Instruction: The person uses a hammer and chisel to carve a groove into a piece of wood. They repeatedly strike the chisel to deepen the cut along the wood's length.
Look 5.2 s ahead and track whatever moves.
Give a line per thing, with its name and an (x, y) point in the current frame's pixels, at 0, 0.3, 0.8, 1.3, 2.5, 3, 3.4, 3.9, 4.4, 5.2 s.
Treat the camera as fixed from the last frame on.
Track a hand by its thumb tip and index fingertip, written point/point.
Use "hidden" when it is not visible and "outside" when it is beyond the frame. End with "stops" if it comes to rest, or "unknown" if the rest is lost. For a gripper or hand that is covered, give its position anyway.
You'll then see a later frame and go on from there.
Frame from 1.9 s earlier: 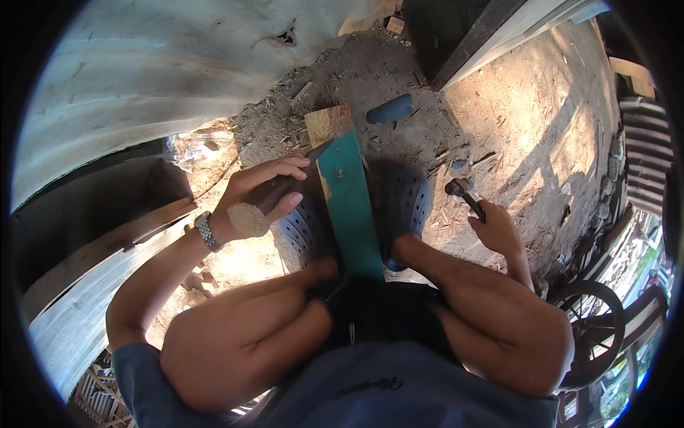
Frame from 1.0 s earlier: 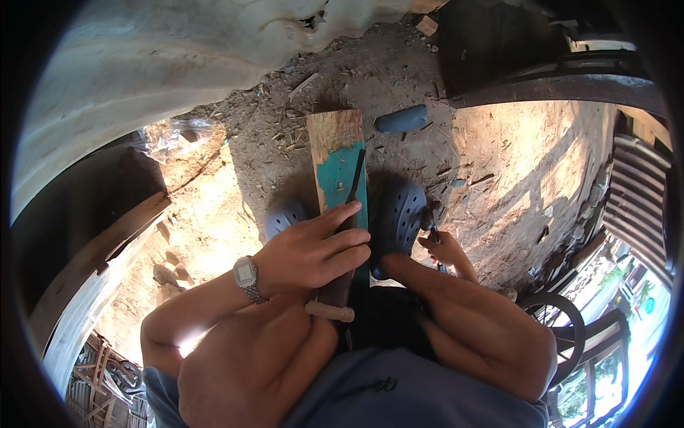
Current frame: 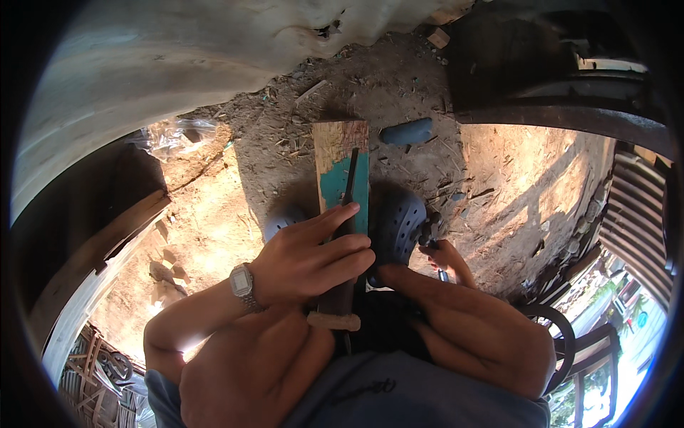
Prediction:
black-handled hammer: (431, 241) (430, 239) (430, 238) (430, 238) (435, 235) (421, 325) (381, 368) (382, 374) (383, 371) (388, 364)
left hand: (351, 265)/(366, 254) (353, 262)/(370, 252) (346, 267)/(360, 260) (349, 280)/(363, 273) (347, 275)/(360, 264) (349, 266)/(361, 263) (350, 266)/(363, 263) (351, 272)/(362, 271) (353, 279)/(363, 275) (360, 279)/(373, 271)
right hand: (418, 247)/(427, 256) (418, 247)/(424, 254) (417, 245)/(424, 251) (419, 246)/(427, 251) (429, 243)/(440, 251) (438, 349)/(455, 334) (409, 392)/(433, 376) (402, 384)/(424, 359) (413, 377)/(426, 359) (420, 382)/(433, 364)

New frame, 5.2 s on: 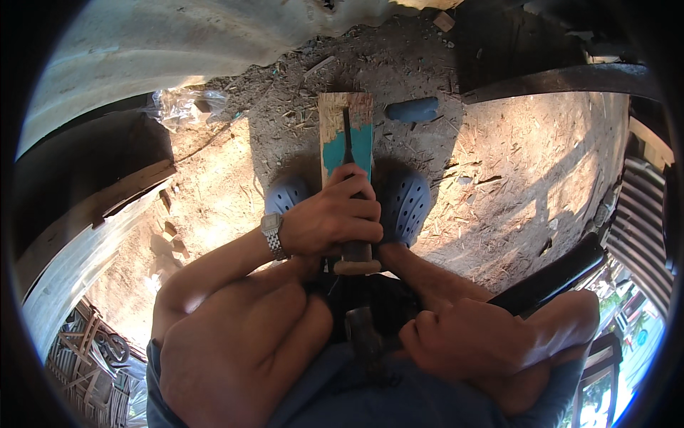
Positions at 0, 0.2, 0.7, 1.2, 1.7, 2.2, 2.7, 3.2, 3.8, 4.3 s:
wood-handled chisel: (351, 186) (353, 187) (356, 185) (346, 185) (355, 171) (349, 196) (350, 194) (348, 195) (349, 182) (344, 181)
black-handled hammer: (379, 342) (382, 372) (396, 314) (384, 331) (390, 332) (382, 365) (385, 323) (377, 335) (396, 312) (381, 353)
left hand: (357, 248)/(370, 239) (358, 249)/(372, 239) (355, 241)/(373, 235) (356, 238)/(370, 233) (365, 230)/(374, 221) (353, 253)/(365, 248) (353, 247)/(368, 245) (351, 248)/(367, 244) (359, 239)/(368, 235) (351, 235)/(363, 231)
right hand: (414, 366)/(429, 346) (423, 374)/(438, 353) (430, 362)/(452, 339) (420, 350)/(439, 330) (419, 345)/(439, 324) (421, 356)/(440, 334) (423, 343)/(442, 322) (427, 347)/(447, 326) (419, 359)/(443, 326) (418, 351)/(440, 322)

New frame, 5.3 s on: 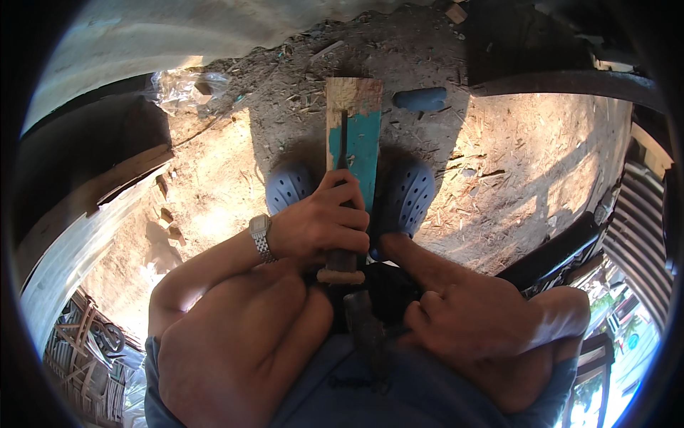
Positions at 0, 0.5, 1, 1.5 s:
right hand: (421, 328)/(440, 308) (420, 329)/(439, 314) (423, 336)/(440, 325) (426, 335)/(442, 326)

